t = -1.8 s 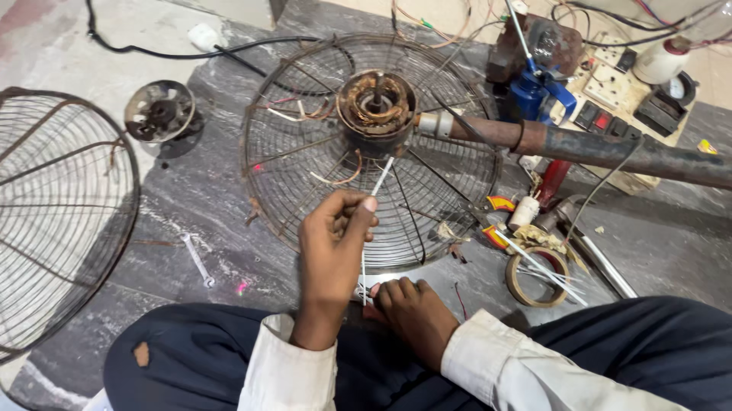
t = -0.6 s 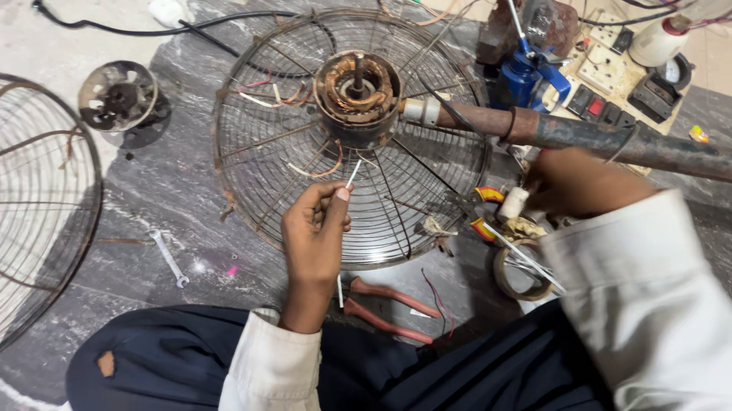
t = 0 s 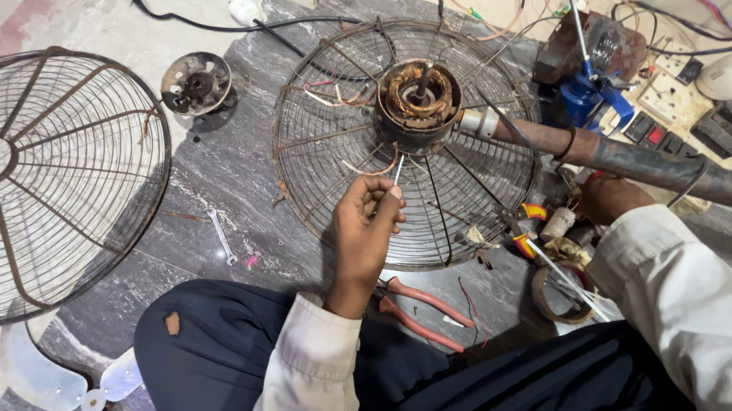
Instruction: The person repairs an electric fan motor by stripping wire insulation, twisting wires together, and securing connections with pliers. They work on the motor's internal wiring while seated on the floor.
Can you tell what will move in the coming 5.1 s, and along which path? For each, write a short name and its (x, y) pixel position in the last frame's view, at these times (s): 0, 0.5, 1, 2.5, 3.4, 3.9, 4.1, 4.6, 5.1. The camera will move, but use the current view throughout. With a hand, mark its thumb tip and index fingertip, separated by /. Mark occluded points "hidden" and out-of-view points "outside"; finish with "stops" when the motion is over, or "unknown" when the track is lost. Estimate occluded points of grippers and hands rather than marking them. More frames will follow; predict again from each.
long white wire sleeve: (392, 200) (395, 179) (409, 183) (461, 225) (462, 216) (446, 199) (444, 201) (378, 170) (417, 183)
pink-handled pliers: (400, 299) (400, 299) (400, 299) (400, 299) (400, 299) (412, 303) (423, 300) (481, 283) (491, 256)
left hand: (397, 190)/(395, 186) (394, 180)/(399, 178) (407, 184)/(413, 182) (464, 228)/(468, 229) (466, 223)/(458, 223) (445, 202)/(455, 208) (445, 205)/(455, 206) (379, 171)/(381, 165) (418, 188)/(417, 178)
right hand: (579, 207)/(591, 198) (587, 220)/(580, 214) (609, 247)/(599, 243) (587, 216)/(601, 206) (564, 208)/(568, 201) (407, 319)/(419, 287) (418, 320)/(429, 289) (467, 326)/(453, 318) (472, 312)/(443, 256)

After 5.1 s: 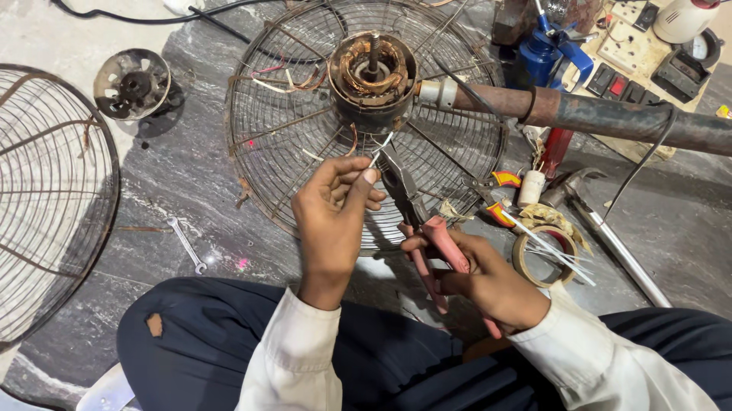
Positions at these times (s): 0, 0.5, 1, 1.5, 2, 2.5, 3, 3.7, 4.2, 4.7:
long white wire sleeve: (372, 166) (381, 172) (397, 176) (400, 175) (389, 173) (395, 180) (383, 202) (406, 152) (389, 142) (381, 173)
pink-handled pliers: (421, 231) (431, 215) (447, 209) (454, 208) (459, 202) (451, 214) (449, 220) (470, 185) (457, 172) (480, 185)
left hand: (372, 171)/(371, 161) (379, 177)/(381, 163) (393, 183)/(399, 170) (397, 182)/(399, 165) (412, 183)/(374, 160) (415, 191)/(410, 173) (408, 192)/(404, 184) (454, 241)/(444, 217) (413, 240)/(411, 233) (346, 181)/(405, 156)
right hand: (444, 290)/(411, 237) (449, 271)/(425, 228) (457, 256)/(437, 205) (452, 250)/(440, 215) (449, 240)/(460, 212) (457, 249)/(454, 226) (424, 248)/(442, 234) (413, 223)/(435, 215) (395, 200)/(420, 207) (423, 205)/(436, 195)

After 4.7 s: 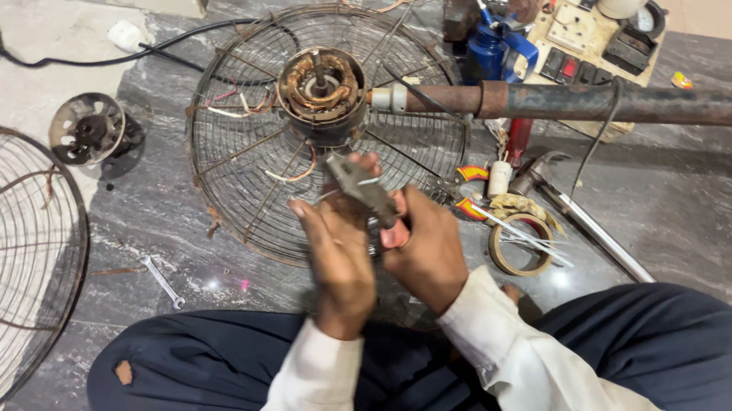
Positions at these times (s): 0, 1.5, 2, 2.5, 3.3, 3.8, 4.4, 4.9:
long white wire sleeve: (336, 192) (121, 240) (117, 235) (114, 236) (124, 241) (153, 273) (213, 263) (213, 263)
pink-handled pliers: (384, 212) (364, 297) (387, 324) stops
short white sleeve piece: hidden hidden hidden hidden (325, 266) (361, 251) (376, 224) (369, 227)
left hand: (300, 206)/(358, 173) (140, 200)/(186, 198) (139, 194)/(182, 193) (136, 196)/(180, 197) (155, 198)/(190, 200) (205, 288)/(195, 279) (363, 221)/(370, 217) (358, 215)/(362, 213)
right hand: (383, 218)/(395, 207) (364, 312)/(375, 280) (358, 299)/(335, 274) (359, 288)/(349, 272) (344, 288)/(330, 275) (365, 254)/(364, 252) (386, 230)/(384, 214) (382, 233)/(377, 218)

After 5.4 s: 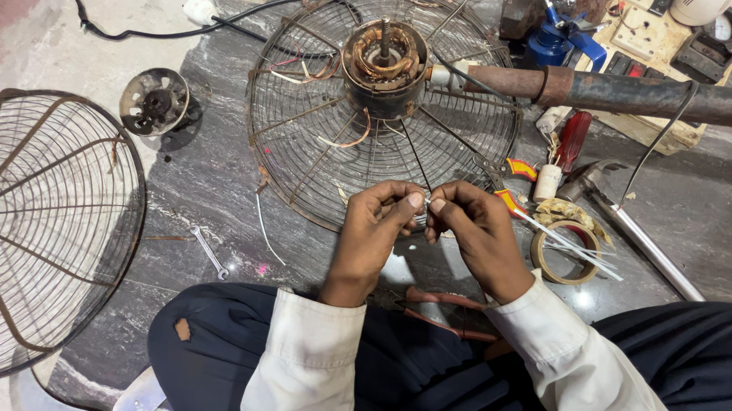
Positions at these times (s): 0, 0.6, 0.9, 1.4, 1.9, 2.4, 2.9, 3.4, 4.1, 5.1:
short white sleeve piece: (427, 201) (467, 99) (439, 80) (424, 82) (428, 90) (428, 91) (425, 88) stops
left hand: (420, 200)/(425, 198) (416, 120)/(411, 111) (403, 87)/(403, 59) (397, 85)/(407, 64) (407, 92)/(413, 73) (408, 88)/(410, 72) (400, 83)/(404, 73) (398, 84)/(403, 74) (398, 83)/(404, 76) (408, 86)/(407, 76)
right hand: (437, 202)/(428, 205) (483, 107)/(482, 100) (453, 82)/(453, 74) (437, 82)/(436, 75) (441, 91)/(440, 80) (443, 94)/(439, 83) (440, 90)/(436, 81) (440, 92)/(436, 80) (431, 89)/(429, 79) (429, 90)/(434, 81)

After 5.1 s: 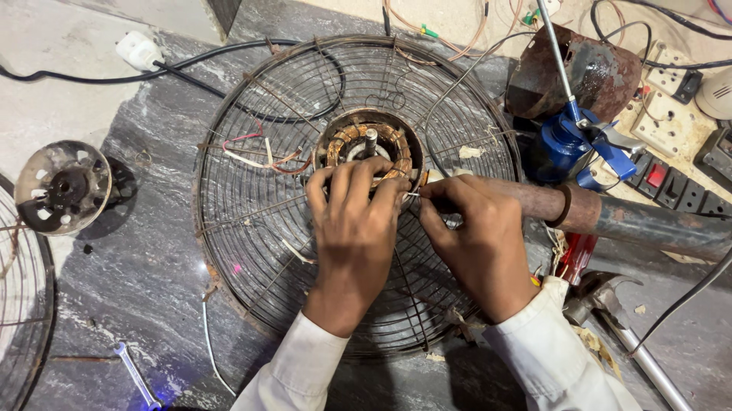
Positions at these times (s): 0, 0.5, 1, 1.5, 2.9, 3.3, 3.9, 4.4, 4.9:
left hand: (397, 191)/(397, 178) (402, 193)/(401, 179) (400, 190)/(396, 178) (399, 194)/(396, 183) (395, 186)/(392, 176) (400, 194)/(392, 181) (392, 186)/(389, 175) (358, 153)/(365, 125) (367, 149)/(373, 132)
right hand: (424, 201)/(430, 190) (429, 199)/(432, 186) (425, 195)/(423, 186) (424, 192)/(426, 182) (420, 200)/(418, 183) (425, 193)/(425, 178) (418, 197)/(421, 183) stops

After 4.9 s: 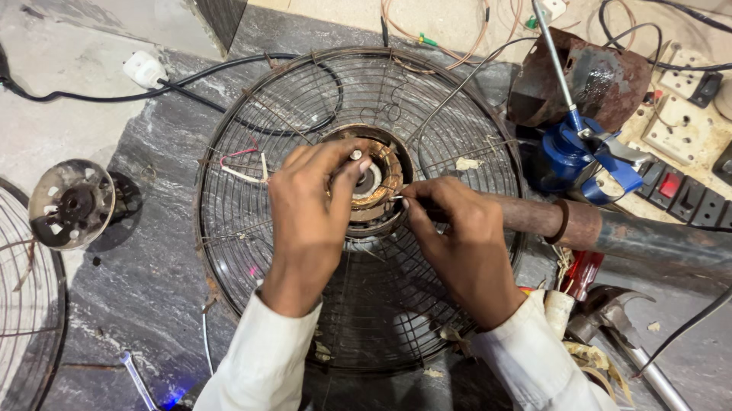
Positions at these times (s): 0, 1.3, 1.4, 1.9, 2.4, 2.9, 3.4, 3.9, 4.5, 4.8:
left hand: (358, 161)/(364, 143) (387, 210)/(372, 176) (385, 211)/(373, 177) (385, 211)/(369, 182) (384, 213)/(368, 182) (385, 211)/(367, 181) (383, 214)/(368, 182) (377, 214)/(374, 183) (376, 214)/(373, 186) (383, 210)/(373, 185)

